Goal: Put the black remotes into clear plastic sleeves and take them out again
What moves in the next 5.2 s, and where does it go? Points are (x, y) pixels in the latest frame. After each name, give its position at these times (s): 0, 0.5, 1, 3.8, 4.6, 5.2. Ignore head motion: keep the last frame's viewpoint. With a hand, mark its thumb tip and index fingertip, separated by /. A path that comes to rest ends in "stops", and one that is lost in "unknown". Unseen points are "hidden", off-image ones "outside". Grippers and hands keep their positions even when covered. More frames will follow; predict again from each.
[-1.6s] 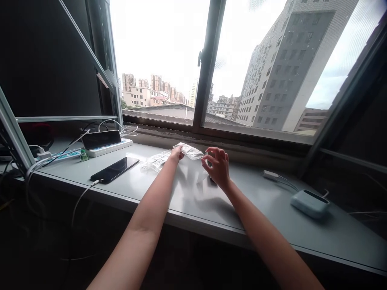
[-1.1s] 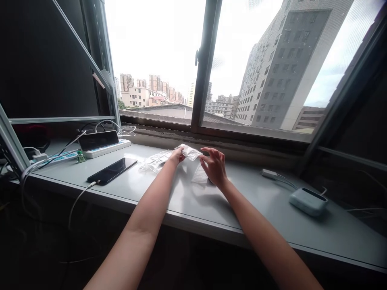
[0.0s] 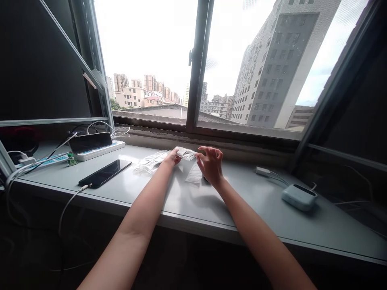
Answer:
black remote: (187, 154) (193, 153) (194, 153) (225, 159) (215, 169) (214, 170)
clear plastic sleeve: (187, 154) (191, 152) (193, 152) (196, 163) (191, 166) (187, 169)
right hand: (198, 156)/(195, 157) (201, 155)/(196, 151) (204, 156)/(197, 156) (231, 155)/(227, 153) (214, 168)/(209, 164) (205, 167)/(203, 164)

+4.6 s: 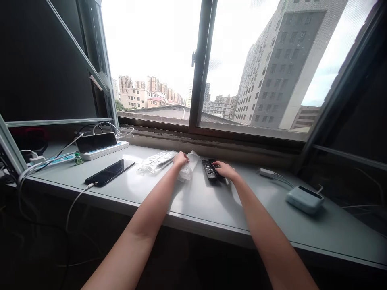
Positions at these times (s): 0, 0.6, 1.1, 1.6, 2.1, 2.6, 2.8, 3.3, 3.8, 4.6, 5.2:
clear plastic sleeve: (193, 167) (189, 169) (190, 169) (188, 172) (188, 172) (188, 172) (188, 172) (188, 172) (191, 168) (199, 157) (193, 168)
clear plastic sleeve: (197, 163) (197, 163) (197, 163) (197, 163) (212, 149) (222, 161) (222, 162) (216, 162) (207, 156) (203, 154) (205, 158)
right hand: (217, 169)/(212, 165) (207, 168)/(206, 165) (206, 168)/(205, 165) (200, 168)/(197, 166) (218, 148)/(214, 148) (236, 150)/(230, 147) (241, 150)/(234, 147) (238, 146)/(227, 146) (215, 149)/(213, 152) (207, 156)/(208, 158) (221, 149)/(220, 153)

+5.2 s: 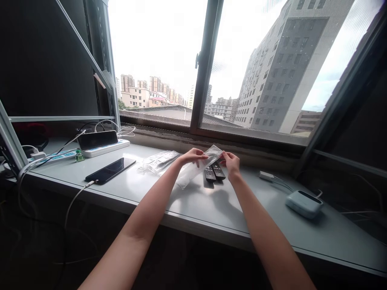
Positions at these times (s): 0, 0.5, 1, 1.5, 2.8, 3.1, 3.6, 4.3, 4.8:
clear plastic sleeve: (193, 169) (203, 162) (190, 164) (191, 168) (186, 162) (185, 167) stops
clear plastic sleeve: (206, 160) (212, 156) (193, 162) (194, 166) (187, 171) stops
left hand: (211, 157)/(207, 159) (207, 157)/(203, 158) (189, 156)/(189, 157) (191, 162)/(188, 162) (181, 158)/(183, 152) (188, 157)/(183, 155) (182, 157)/(183, 154) (182, 167)/(183, 164) (181, 169)/(183, 166)
right hand: (222, 150)/(220, 155) (235, 154)/(231, 155) (220, 156)/(216, 157) (214, 159)/(211, 161) (213, 160)/(209, 163) stops

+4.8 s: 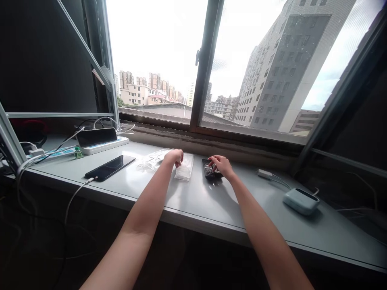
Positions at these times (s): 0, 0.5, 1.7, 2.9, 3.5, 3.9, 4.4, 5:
black remote: (157, 162) (157, 162) (162, 158) hidden (189, 149) (189, 148) (192, 148) (194, 148)
clear plastic sleeve: (156, 163) (156, 163) (160, 159) hidden (189, 149) (189, 149) (192, 149) (193, 148)
left hand: (181, 167)/(182, 163) (184, 164)/(181, 164) (173, 156)/(169, 152) unknown
right hand: (212, 158)/(208, 161) (213, 157)/(209, 161) (212, 158)/(208, 162) (207, 158)/(203, 160) (203, 157)/(203, 160) (204, 157)/(202, 154) stops

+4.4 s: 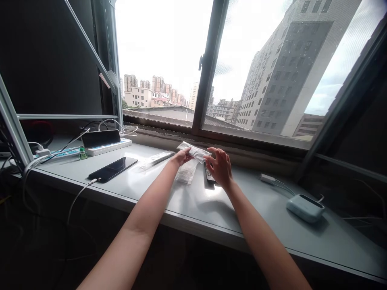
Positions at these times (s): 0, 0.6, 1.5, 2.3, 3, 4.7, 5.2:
black remote: (195, 152) (198, 152) (204, 154) (205, 153) (200, 153) (232, 155) (236, 161)
clear plastic sleeve: (195, 152) (196, 152) (203, 153) (203, 152) (197, 151) (185, 158) (188, 166)
left hand: (191, 148)/(194, 149) (192, 147)/(195, 148) (201, 149)/(203, 151) (201, 147)/(208, 152) (190, 149)/(193, 150) (186, 154)/(187, 153) (191, 163)/(192, 156)
right hand: (206, 159)/(204, 158) (208, 159)/(206, 158) (209, 157)/(206, 157) (213, 156)/(208, 154) (210, 157)/(206, 158) (250, 156)/(251, 155) (255, 158)/(251, 157)

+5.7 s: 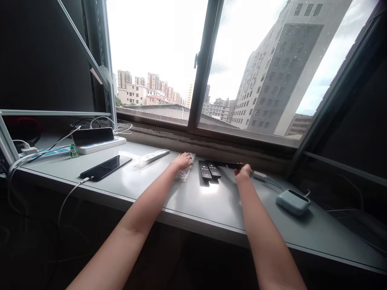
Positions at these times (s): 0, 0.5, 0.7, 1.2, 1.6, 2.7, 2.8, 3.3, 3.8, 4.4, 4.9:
black remote: (230, 165) (224, 170) (223, 170) (221, 170) (221, 170) (221, 170) (221, 170) (221, 170) hidden hidden hidden
black remote: (155, 157) (155, 157) (155, 157) (155, 157) (155, 157) (158, 156) (160, 156) (168, 145) (181, 145) (189, 149) (190, 150)
clear plastic sleeve: (152, 158) (152, 158) (152, 158) (152, 158) (152, 158) (155, 158) (157, 158) (168, 145) (181, 145) (188, 149) (190, 150)
left hand: (193, 164)/(194, 161) (195, 163)/(194, 161) (194, 163)/(192, 158) (196, 165)/(191, 159) (170, 159)/(167, 153) (168, 156)/(164, 153) (167, 155)/(165, 151) (171, 148)/(168, 147) (179, 140)/(179, 143) (188, 144)/(190, 146) (188, 145)/(190, 147)
right hand: (244, 162)/(238, 159) (226, 168)/(227, 166) (224, 167)/(225, 167) (224, 168)/(224, 169) (227, 167)/(228, 168) (226, 168)/(231, 164) (226, 168)/(230, 165) (225, 168)/(229, 166) (210, 155)/(206, 152) (202, 157)/(198, 156) (202, 157)/(200, 154)

